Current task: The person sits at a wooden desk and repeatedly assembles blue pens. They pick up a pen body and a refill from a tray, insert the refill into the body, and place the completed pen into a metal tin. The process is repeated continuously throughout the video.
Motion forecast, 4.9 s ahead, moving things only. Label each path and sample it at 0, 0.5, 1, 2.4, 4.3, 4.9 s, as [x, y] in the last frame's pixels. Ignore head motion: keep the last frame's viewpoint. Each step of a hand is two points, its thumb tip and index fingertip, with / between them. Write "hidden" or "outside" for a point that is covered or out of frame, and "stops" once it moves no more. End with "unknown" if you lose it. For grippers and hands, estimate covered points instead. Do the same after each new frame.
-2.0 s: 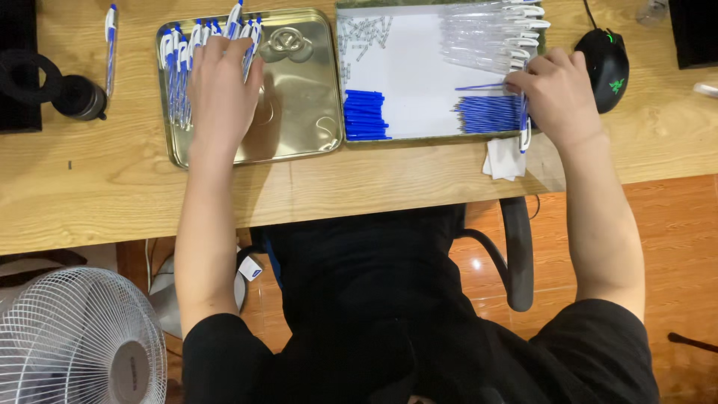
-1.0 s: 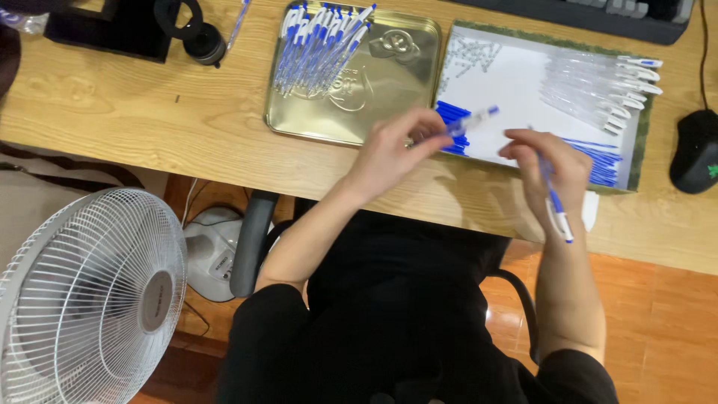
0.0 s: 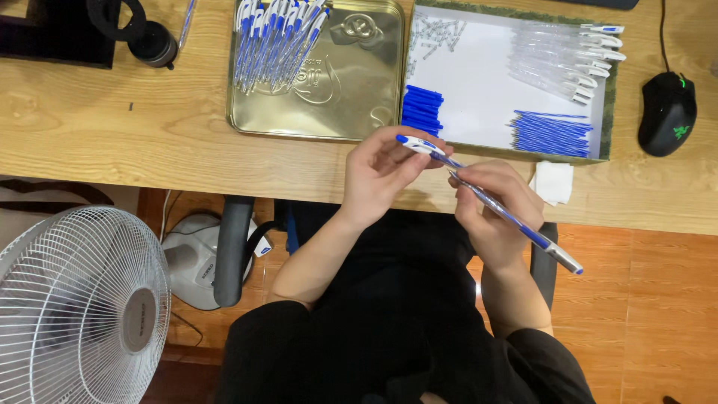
blue and white pen: [518, 222] [513, 229] [523, 214] [484, 145] [577, 122] [571, 121]
clear pen with white clip: [429, 150] [437, 165] [443, 170] [378, 154] [570, 78] hidden
left hand: [428, 157]/[427, 131] [445, 178]/[434, 154] [446, 178]/[442, 164] [376, 159]/[368, 152] [378, 139]/[381, 137] [374, 135]/[380, 135]
right hand: [457, 177]/[461, 175] [454, 178]/[459, 174] [459, 174]/[457, 172] [444, 114]/[442, 107] [566, 89]/[563, 79] unknown

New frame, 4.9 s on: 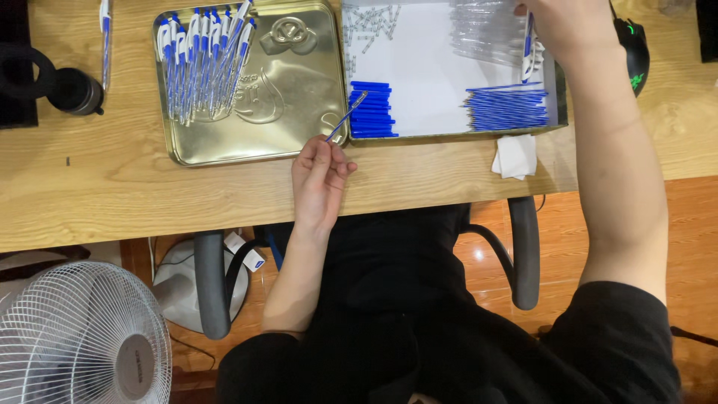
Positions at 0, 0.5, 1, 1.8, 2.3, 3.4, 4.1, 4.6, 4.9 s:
blue and white pen: [516, 93] [504, 98] [429, 50] [532, 103] [516, 112] [479, 205] [418, 208] [428, 206] [424, 234]
clear pen with white clip: hidden hidden hidden hidden hidden [380, 184] [350, 162] [356, 168] [375, 191]
thin blue ink refill: [347, 116] [362, 112] [326, 98] [505, 55] hidden hidden hidden hidden hidden
left hand: [323, 142]/[330, 140] [332, 143]/[334, 140] [298, 141]/[301, 137] [238, 77]/[233, 61] [237, 69]/[225, 60] [377, 177]/[370, 139] [347, 168]/[341, 148] [356, 174]/[351, 161] [385, 202]/[385, 196]

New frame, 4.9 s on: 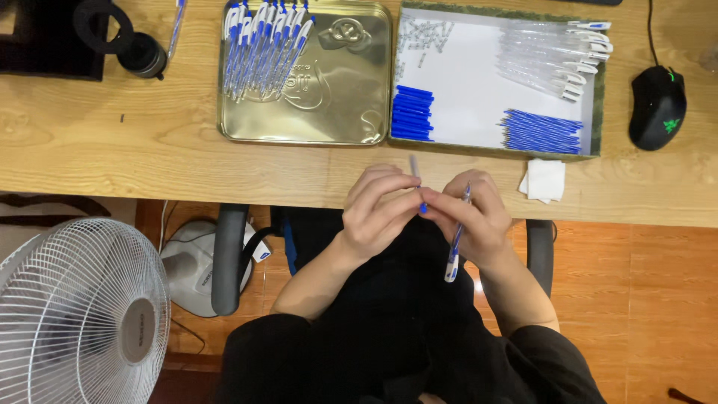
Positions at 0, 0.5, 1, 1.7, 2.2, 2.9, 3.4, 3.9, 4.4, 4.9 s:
blue and white pen: [458, 233] [509, 261] [527, 210] [464, 198] [573, 176] [572, 84] [539, 146] [451, 61] [499, 190] [561, 139]
clear pen with white clip: [417, 185] [427, 230] [395, 212] [392, 157] [546, 102] [553, 54] hidden hidden hidden hidden
thin blue ink refill: hidden hidden hidden hidden [449, 153] [432, 133] [437, 137] [386, 108] [467, 140] hidden
blue plunger tube: hidden [453, 239] [463, 188] hidden hidden hidden hidden hidden hidden hidden
left hand: [427, 196]/[429, 190] [444, 229]/[449, 224] [409, 210]/[422, 200] [346, 151]/[345, 139] [422, 171]/[434, 169] [404, 160]/[417, 167] [407, 163]/[418, 161] [354, 145]/[366, 148] [399, 169]/[407, 153] [305, 70]/[294, 58]
right hand: [426, 208]/[426, 193] [460, 248]/[462, 240] [459, 176]/[467, 172] [410, 167]/[407, 150] [543, 108]/[531, 103] [559, 58]/[572, 56] [501, 107]/[488, 101] [422, 42]/[433, 78] [461, 137]/[445, 137] [553, 116]/[552, 111]

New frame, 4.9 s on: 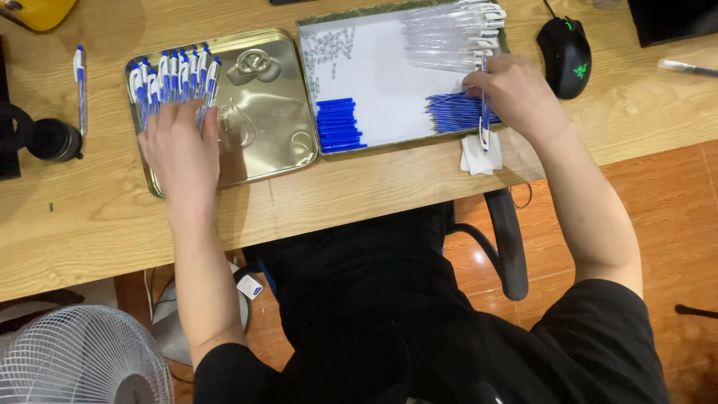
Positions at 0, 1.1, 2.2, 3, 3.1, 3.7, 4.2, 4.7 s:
blue and white pen: [485, 110] [401, 147] [419, 215] [427, 213] [428, 214] [421, 222] [393, 227] [439, 235]
clear pen with white clip: hidden [308, 127] [338, 192] [352, 191] [356, 191] [348, 194] [354, 200] [348, 196]
blue plunger tube: hidden hidden hidden hidden hidden hidden [363, 208] [401, 215]
left hand: [215, 112]/[201, 103] [276, 158]/[273, 137] [358, 192]/[332, 184] [357, 190]/[347, 189] [361, 191]/[349, 190] [352, 195]/[344, 189] [356, 194]/[355, 190] [349, 191]/[359, 187]
right hand: [471, 91]/[468, 86] [361, 120]/[351, 107] [354, 198]/[357, 193] [365, 200]/[365, 200] [367, 199]/[366, 200] [364, 203]/[361, 201] [359, 208]/[358, 193] [415, 230]/[412, 215]

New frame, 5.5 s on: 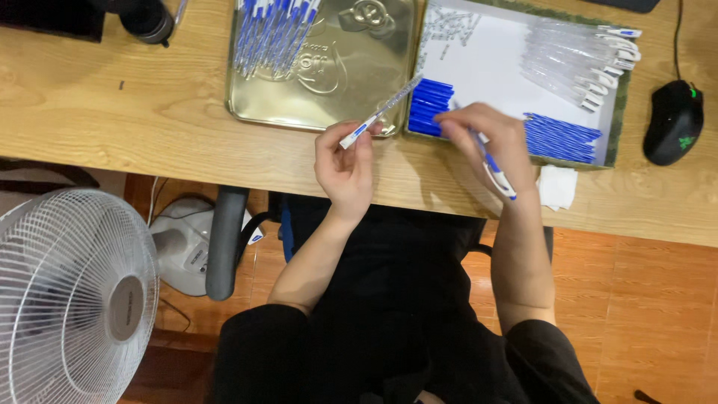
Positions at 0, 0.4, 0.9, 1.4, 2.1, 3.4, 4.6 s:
blue and white pen: [488, 157] [495, 165] [586, 149] [634, 78] [608, 71] [517, 79] [584, 151]
clear pen with white clip: [380, 112] [464, 123] [582, 80] [617, 16] [592, 29] hidden hidden
thin blue ink refill: hidden hidden [458, 132] [454, 136] [445, 132] [437, 32] hidden
left hand: [365, 134]/[356, 125] [431, 143]/[435, 130] [434, 148]/[451, 140] [436, 153]/[446, 147] [436, 157]/[441, 152] [424, 70]/[427, 67] [299, 66]/[289, 52]
right hand: [434, 128]/[431, 121] [455, 129]/[461, 121] [563, 86]/[553, 86] [627, 32]/[636, 24] [617, 44]/[621, 30] [474, 48]/[461, 52] [573, 131]/[576, 116]

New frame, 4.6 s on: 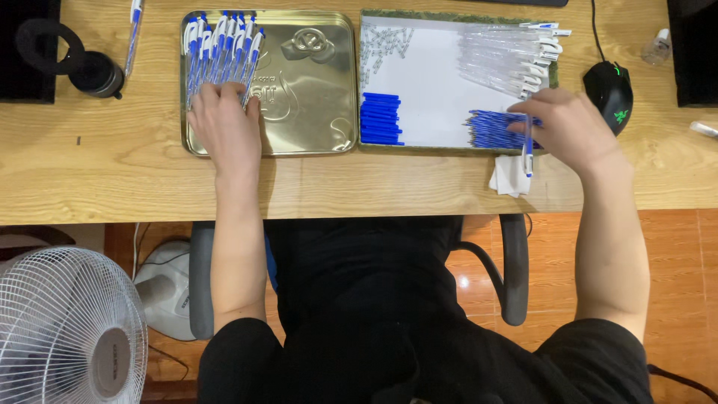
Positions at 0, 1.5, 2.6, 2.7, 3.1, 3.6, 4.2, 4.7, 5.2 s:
blue and white pen: [528, 140] [506, 155] [474, 197] [474, 197] [465, 216] [463, 225] [546, 270] [418, 153] [412, 158]
clear pen with white clip: hidden [392, 132] [403, 147] [403, 146] [420, 146] [425, 150] [400, 131] [323, 108] [331, 101]
blue plunger tube: hidden hidden hidden hidden hidden [432, 184] [496, 212] hidden hidden
left hand: [252, 100]/[240, 89] [394, 138]/[391, 121] [403, 153]/[401, 137] [403, 153]/[402, 136] [428, 162]/[424, 149] [433, 176]/[449, 161] [415, 154]/[421, 146] [307, 133]/[293, 127] [306, 126]/[292, 116]
right hand: [515, 123]/[515, 109] [451, 135]/[450, 131] [428, 154]/[429, 151] [426, 155]/[428, 151] [440, 167]/[433, 162] [427, 196]/[427, 195] [500, 242]/[511, 234] [397, 132]/[393, 130] [387, 136]/[383, 135]

